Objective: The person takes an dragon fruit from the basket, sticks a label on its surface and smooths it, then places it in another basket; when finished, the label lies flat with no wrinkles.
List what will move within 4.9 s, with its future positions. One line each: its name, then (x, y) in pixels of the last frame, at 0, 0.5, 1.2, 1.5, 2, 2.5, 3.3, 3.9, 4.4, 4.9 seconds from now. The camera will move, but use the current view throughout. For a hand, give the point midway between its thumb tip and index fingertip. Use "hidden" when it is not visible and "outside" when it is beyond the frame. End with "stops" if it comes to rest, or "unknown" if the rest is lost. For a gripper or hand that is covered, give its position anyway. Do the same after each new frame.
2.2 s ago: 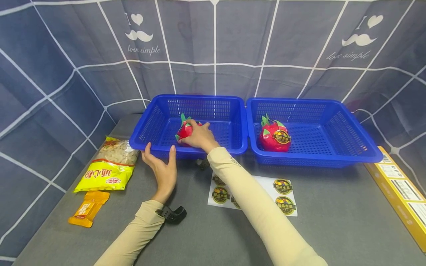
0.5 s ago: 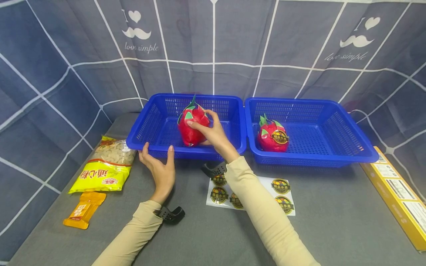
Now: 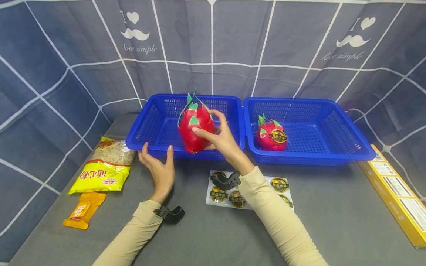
red dragon fruit with green tips: (196, 129) (218, 157) (246, 206) (244, 225) (242, 228) (243, 228) (251, 225) stops
right hand: (200, 120) (225, 155) (255, 209) (250, 227) (246, 229) (248, 227) (257, 221) (290, 192) (294, 174) (279, 171)

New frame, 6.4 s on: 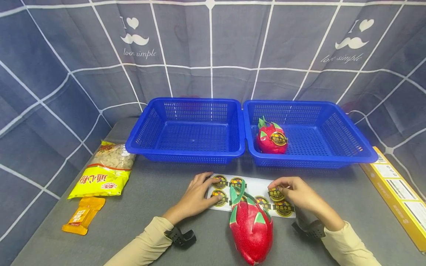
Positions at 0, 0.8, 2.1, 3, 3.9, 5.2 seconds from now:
red dragon fruit with green tips: (252, 231) (252, 231) (252, 231) (252, 231) (244, 204) (241, 203)
round black and gold label: (277, 194) (268, 205) (266, 205) (272, 197) (280, 198) (269, 207)
left hand: (219, 190) (240, 208) (245, 219) (242, 215) (230, 192) (229, 193)
right hand: (275, 190) (263, 205) (263, 202) (267, 194) (271, 189) (254, 201)

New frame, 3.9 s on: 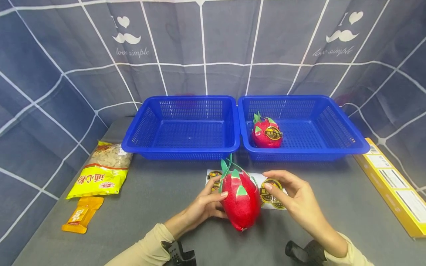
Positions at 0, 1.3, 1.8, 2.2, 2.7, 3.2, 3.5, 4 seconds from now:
red dragon fruit with green tips: (240, 199) (238, 197) (237, 196) stops
round black and gold label: (272, 191) (262, 199) (260, 199) (254, 184) (256, 186) (260, 191) (259, 192) (254, 195)
right hand: (264, 182) (249, 194) (248, 193) (252, 184) (253, 183) (247, 187) (244, 190) (243, 192)

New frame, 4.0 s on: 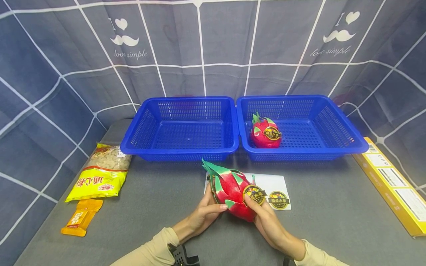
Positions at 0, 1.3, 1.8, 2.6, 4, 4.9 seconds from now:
red dragon fruit with green tips: (236, 194) (234, 195) (235, 198) (239, 211) (249, 225) (288, 172)
round black and gold label: (254, 196) (247, 196) (249, 206) (251, 229) (257, 251) (288, 193)
left hand: (223, 190) (222, 188) (224, 192) (228, 201) (239, 212) (235, 183)
right hand: (242, 192) (249, 187) (244, 189) (246, 197) (250, 223) (295, 169)

